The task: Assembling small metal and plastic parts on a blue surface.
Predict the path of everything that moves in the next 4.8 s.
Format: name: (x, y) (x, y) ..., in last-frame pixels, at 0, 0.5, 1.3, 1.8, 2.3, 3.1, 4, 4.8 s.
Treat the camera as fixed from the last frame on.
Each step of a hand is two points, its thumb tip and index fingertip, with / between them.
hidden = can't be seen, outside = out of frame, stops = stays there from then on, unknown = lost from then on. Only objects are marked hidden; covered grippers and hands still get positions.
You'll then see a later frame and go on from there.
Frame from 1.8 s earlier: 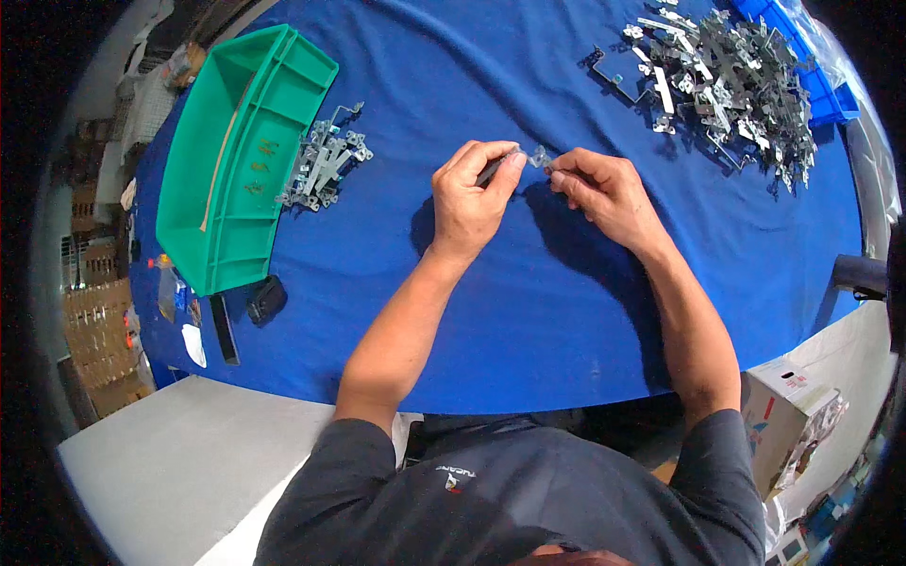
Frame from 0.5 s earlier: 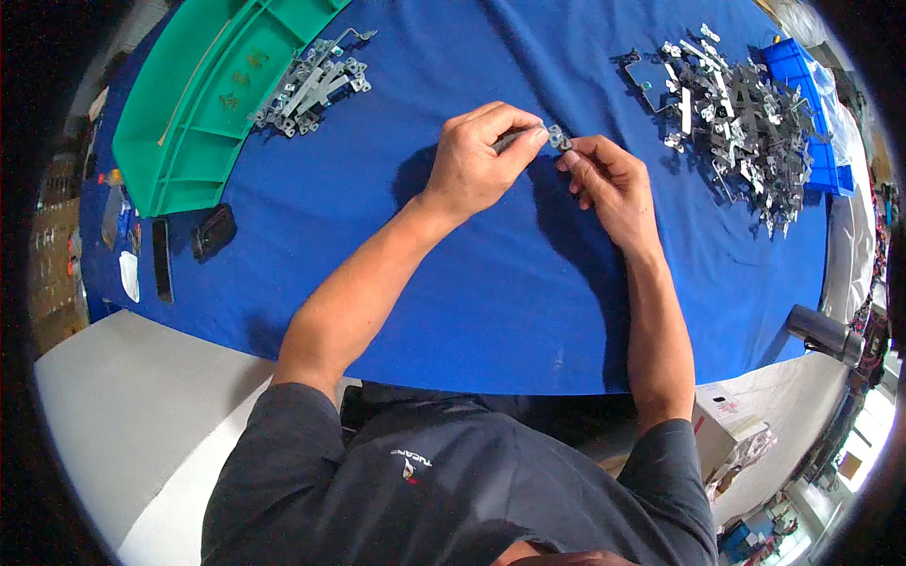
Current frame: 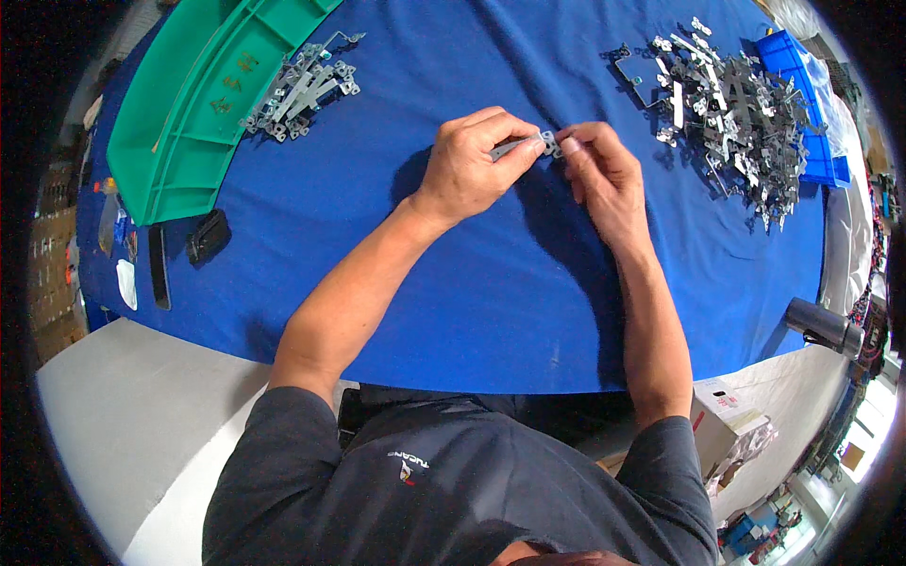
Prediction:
stamped metal bracket: (527, 143) (525, 129) (524, 125) (522, 123) (527, 130) (522, 124) (529, 146) (525, 142)
left hand: (538, 143)/(534, 135) (527, 125)/(522, 120) (527, 127)/(520, 123) (523, 123)/(516, 120) (532, 130)/(526, 121) (525, 124)/(518, 120) (540, 149)/(537, 139) (536, 139)/(532, 131)

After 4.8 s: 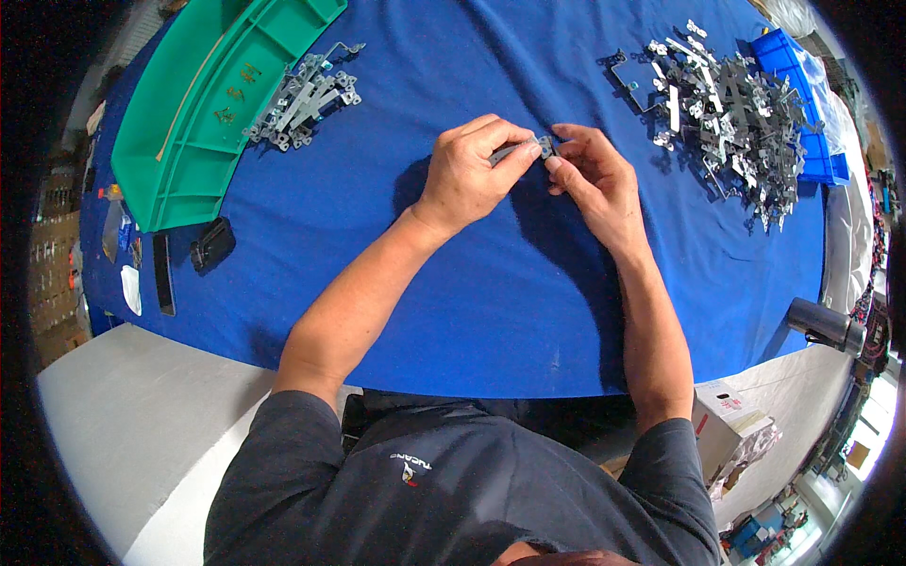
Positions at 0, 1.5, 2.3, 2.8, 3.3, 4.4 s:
stamped metal bracket: (524, 149) (521, 134) (525, 142) (527, 136) (525, 141) (522, 128)
left hand: (534, 146)/(530, 138) (522, 135)/(518, 128) (533, 146)/(527, 138) (526, 136)/(523, 128) (531, 145)/(526, 136) (521, 131)/(519, 126)
right hand: (556, 148)/(553, 139) (556, 159)/(551, 155) (575, 142)/(566, 140) (554, 159)/(554, 151) (571, 147)/(565, 145) (562, 152)/(557, 149)

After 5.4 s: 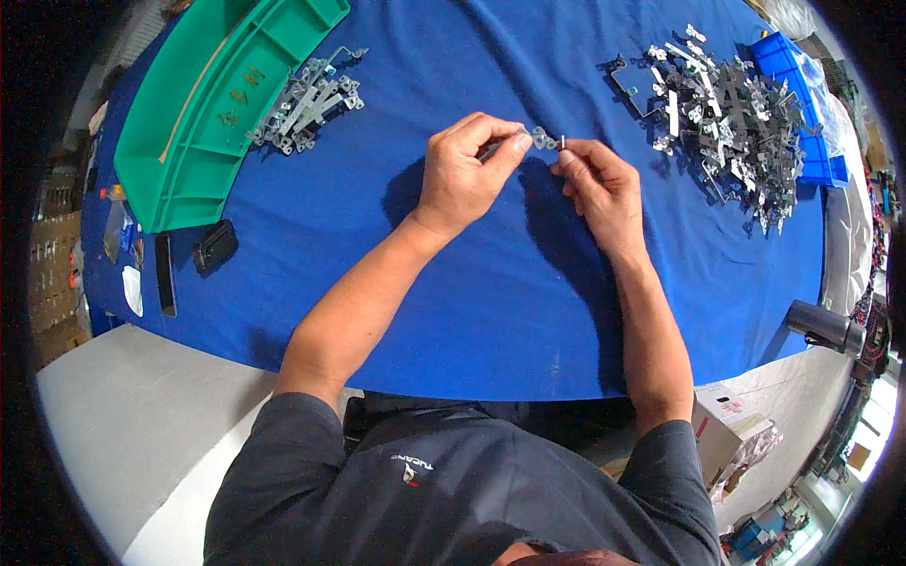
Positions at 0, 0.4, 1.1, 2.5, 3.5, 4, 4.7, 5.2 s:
stamped metal bracket: (524, 136) (526, 141) (525, 136) (523, 147) (296, 81) hidden hidden hidden
left hand: (526, 139)/(522, 135) (527, 140)/(523, 133) (523, 136)/(521, 132) (529, 147)/(523, 138) (296, 88)/(289, 72) (359, 454)/(359, 439) (315, 478)/(312, 460) (330, 481)/(330, 467)
right hand: (563, 154)/(556, 151) (556, 162)/(553, 157) (556, 162)/(551, 159) (552, 159)/(550, 152) (544, 147)/(546, 145) (534, 147)/(537, 144) (622, 252)/(628, 245) (644, 249)/(641, 245)

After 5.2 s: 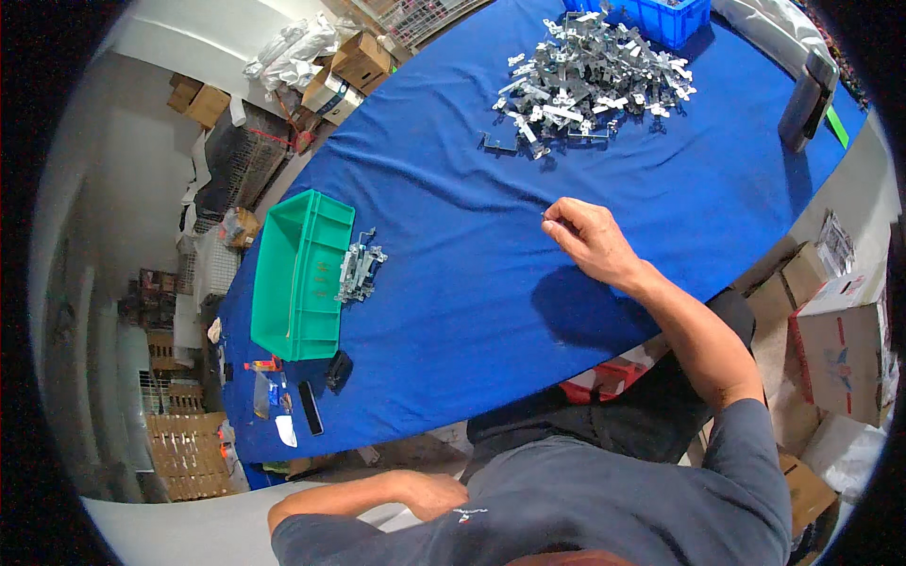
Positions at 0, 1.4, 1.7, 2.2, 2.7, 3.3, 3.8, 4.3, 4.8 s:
stamped metal bracket: hidden (493, 237) (438, 215) (456, 219) (506, 239) (519, 246) (503, 246) (507, 247) (515, 253)
stamped metal bracket: hidden (505, 222) (457, 212) (444, 205) (431, 209) stops
small metal pin: hidden hidden hidden (548, 203) (542, 206) (535, 208) (528, 231) (528, 239) hidden
left hand: (442, 513)/(444, 504) (493, 248)/(491, 240) (440, 232)/(432, 227) (459, 235)/(456, 228) (492, 258)/(512, 251) (520, 251)/(525, 239) (495, 240)/(509, 241) (500, 242)/(511, 239) (521, 254)/(517, 244)
right hand: (546, 222)/(552, 221) (562, 183)/(566, 185) (554, 200)/(558, 201) (549, 214)/(554, 214) (535, 218)/(533, 221) (537, 213)/(534, 221) (533, 236)/(536, 240) (531, 243)/(532, 248) (535, 238)/(526, 241)

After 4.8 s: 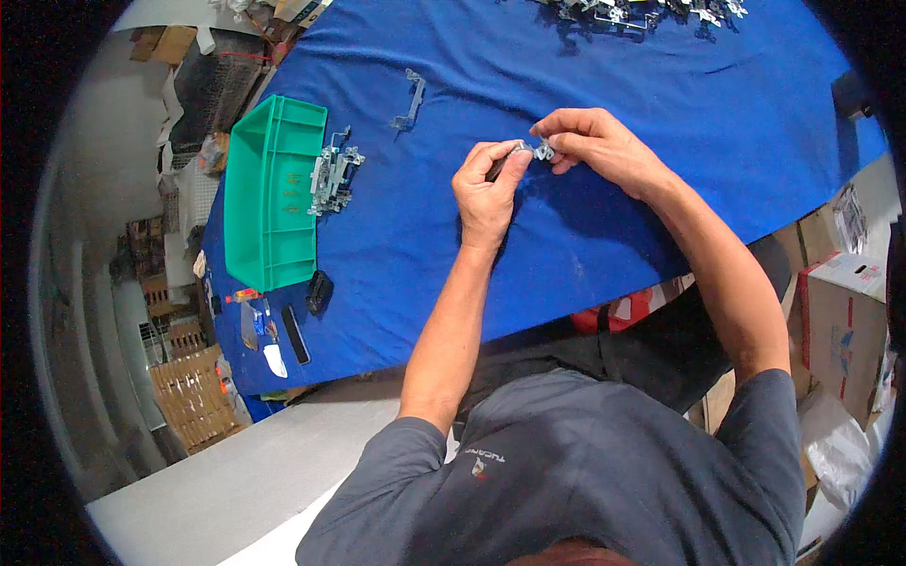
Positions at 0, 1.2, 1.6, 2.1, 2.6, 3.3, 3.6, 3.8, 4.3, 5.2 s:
small metal pin: hidden (544, 142) (540, 138) (542, 143) (547, 127) (551, 126) (553, 126) (554, 125) (547, 145) (545, 145)
right hand: (548, 136)/(535, 139) (550, 148)/(547, 150) (546, 145)/(536, 144) (552, 149)/(547, 152) (549, 127)/(547, 131) (553, 147)/(542, 144) (548, 140)/(543, 146) (557, 126)/(556, 135) (557, 151)/(553, 155) (556, 151)/(552, 157)

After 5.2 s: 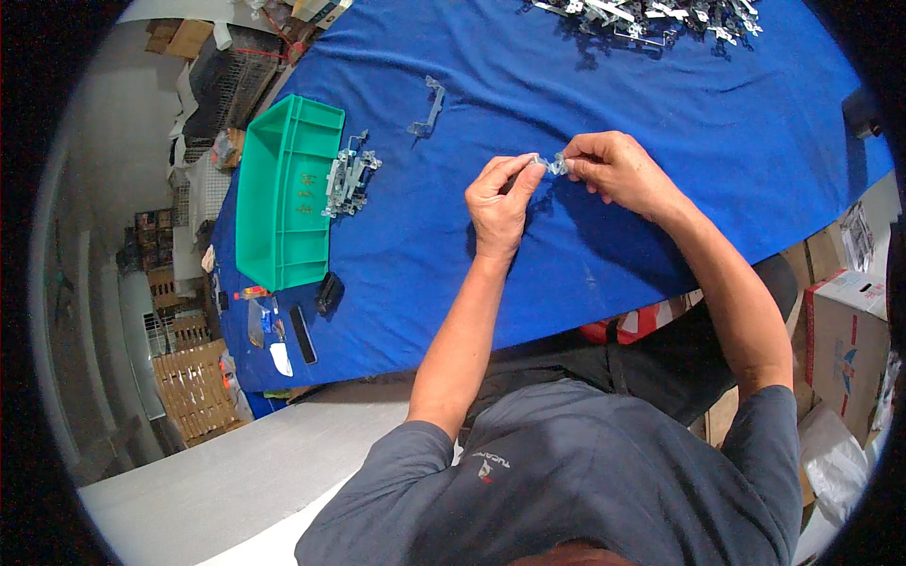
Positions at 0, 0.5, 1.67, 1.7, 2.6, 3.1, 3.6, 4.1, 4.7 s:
stamped metal bracket: (539, 164) (553, 169) (537, 165) (537, 164) (549, 167) (561, 174) (539, 161) (555, 171) (542, 162)
small metal pin: (561, 157) (561, 135) (564, 158) (564, 157) hidden hidden (563, 158) stops
left hand: (540, 168)/(534, 158) (553, 174)/(549, 161) (538, 170)/(530, 160) (539, 170)/(531, 160) (550, 171)/(544, 159) (560, 178)/(555, 165) (538, 166)/(534, 154) (555, 175)/(550, 163) (540, 167)/(535, 155)
right hand: (571, 163)/(567, 169) (564, 142)/(564, 148) (572, 160)/(570, 168) (571, 162)/(570, 170) (570, 153)/(567, 163) (562, 142)/(566, 144) (571, 166)/(565, 172) (565, 153)/(563, 154) (572, 161)/(571, 165)

